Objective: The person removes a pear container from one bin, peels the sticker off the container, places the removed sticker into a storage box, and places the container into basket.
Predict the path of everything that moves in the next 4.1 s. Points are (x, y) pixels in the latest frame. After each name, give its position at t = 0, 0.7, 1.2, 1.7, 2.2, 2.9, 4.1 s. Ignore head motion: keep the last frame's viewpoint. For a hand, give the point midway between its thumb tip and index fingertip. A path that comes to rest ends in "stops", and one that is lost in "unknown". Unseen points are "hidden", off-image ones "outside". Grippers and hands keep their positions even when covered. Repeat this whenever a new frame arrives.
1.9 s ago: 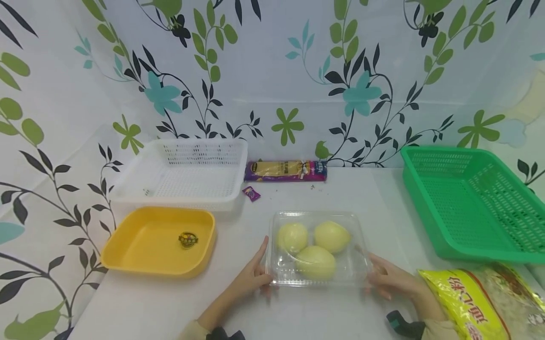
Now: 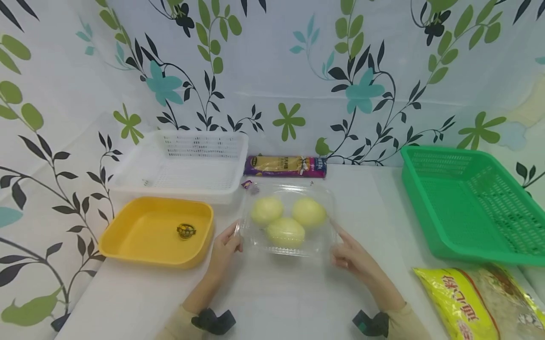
clear plastic container of pears: (288, 220) (266, 193) (243, 184) (224, 175) (214, 170) (207, 168) (193, 163)
left hand: (239, 228) (213, 205) (189, 196) (172, 185) (161, 178) (157, 170) (145, 175)
right hand: (326, 235) (306, 205) (281, 195) (262, 189) (251, 182) (242, 175) (222, 169)

